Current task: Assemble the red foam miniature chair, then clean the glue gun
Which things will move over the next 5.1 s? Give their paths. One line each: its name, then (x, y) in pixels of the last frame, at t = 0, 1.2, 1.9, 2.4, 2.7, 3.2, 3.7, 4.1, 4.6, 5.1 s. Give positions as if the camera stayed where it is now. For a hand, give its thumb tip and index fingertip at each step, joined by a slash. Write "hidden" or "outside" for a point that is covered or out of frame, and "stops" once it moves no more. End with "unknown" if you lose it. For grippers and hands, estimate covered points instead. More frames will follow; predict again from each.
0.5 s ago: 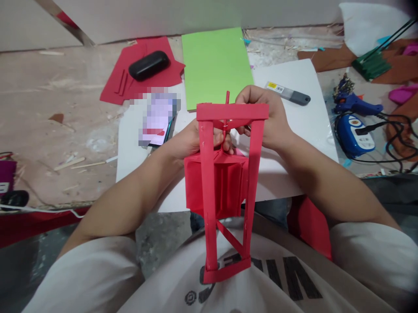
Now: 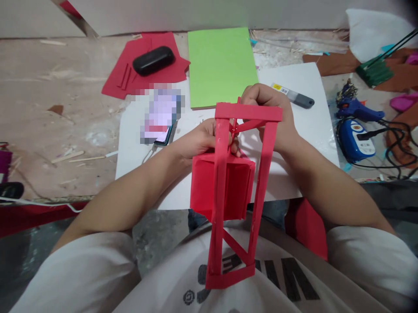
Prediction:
red foam miniature chair model: (232, 187) (231, 179) (234, 176) (234, 177) (231, 179) (232, 178) (232, 176) (233, 174) (234, 176) (226, 174)
left hand: (241, 148)/(234, 140) (238, 129)/(233, 128) (239, 130)/(233, 123) (238, 131)/(235, 125) (239, 130)/(233, 130) (237, 128)/(232, 126) (237, 127)/(233, 127) (235, 124)/(232, 123) (243, 135)/(230, 136) (235, 122)/(227, 121)
right hand: (233, 101)/(250, 116) (219, 138)/(233, 121) (223, 134)/(233, 125) (222, 133)/(233, 128) (228, 131)/(229, 125) (232, 131)/(233, 132) (226, 130)/(237, 133) (219, 129)/(232, 130) (214, 131)/(234, 128) (225, 123)/(233, 129)

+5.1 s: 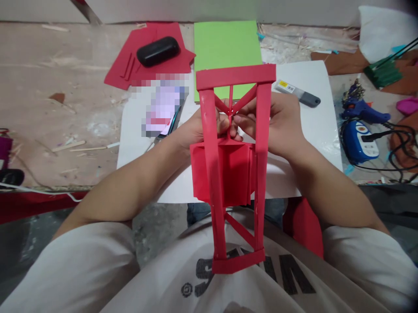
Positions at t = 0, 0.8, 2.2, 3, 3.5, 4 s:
red foam miniature chair model: (229, 170) (237, 175) (240, 168) (241, 169) (232, 173) (235, 174)
left hand: (240, 117)/(232, 116) (246, 131)/(235, 129) (242, 122)/(236, 113) (238, 107)/(234, 109) (239, 115)/(238, 124) (236, 116)/(235, 121)
right hand: (230, 118)/(238, 124) (235, 119)/(243, 128) (242, 111)/(232, 103) (241, 112)/(236, 113) (242, 123)/(231, 119) (237, 123)/(229, 119)

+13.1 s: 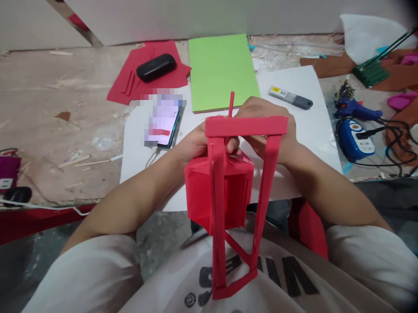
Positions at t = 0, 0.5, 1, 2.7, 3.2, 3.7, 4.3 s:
red foam miniature chair model: (227, 193) (227, 194) (227, 194) (186, 161) (182, 72) (205, 81) (236, 93)
pink folding knife: (243, 156) (243, 156) (243, 156) (243, 156) (240, 160) (249, 143) (254, 124)
left hand: (238, 137)/(230, 137) (237, 141)/(243, 133) (237, 140)/(234, 131) (195, 89)/(190, 100) (133, 56)/(141, 66) unknown
right hand: (236, 132)/(225, 130) (236, 129)/(225, 130) (236, 125)/(227, 134) (282, 59)/(280, 76) (241, 159)/(239, 155) (233, 146)/(240, 146) (233, 129)/(244, 134)

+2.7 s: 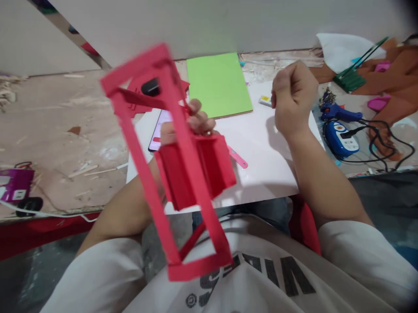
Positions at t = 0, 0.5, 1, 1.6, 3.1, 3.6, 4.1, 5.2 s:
red foam miniature chair model: (186, 165) (182, 89) (201, 95) (228, 104) stops
pink folding knife: (238, 157) (233, 160) (228, 144) (231, 131) (245, 136) (236, 130) (227, 122) (226, 134)
large white board: (225, 146) (225, 146) (225, 146) (225, 146) hidden hidden (237, 145) (224, 152)
left hand: (193, 103)/(189, 112) (140, 79)/(147, 86) unknown
right hand: (264, 76)/(266, 88) (238, 162)/(235, 159) (228, 149)/(235, 150) (228, 134)/(237, 139) unknown

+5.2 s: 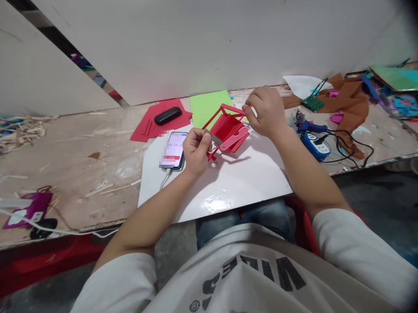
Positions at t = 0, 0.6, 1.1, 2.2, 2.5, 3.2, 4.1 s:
red foam miniature chair model: (225, 130) (225, 130) (225, 131) (223, 104) (218, 112) (224, 111) (223, 112)
pink folding knife: (226, 144) (217, 142) (244, 116) (227, 130) (222, 134) (223, 136) (223, 141)
left hand: (210, 132)/(205, 140) (200, 128)/(194, 143) (209, 166)/(204, 166) (218, 136)/(213, 143) (219, 143)/(212, 148) (222, 142)/(215, 151) (220, 143)/(217, 154)
right hand: (239, 108)/(244, 112) (220, 147)/(219, 138) (246, 128)/(238, 118) (231, 138)/(222, 133) (228, 140)/(222, 138) (227, 141)/(225, 143) (226, 146)/(225, 149)

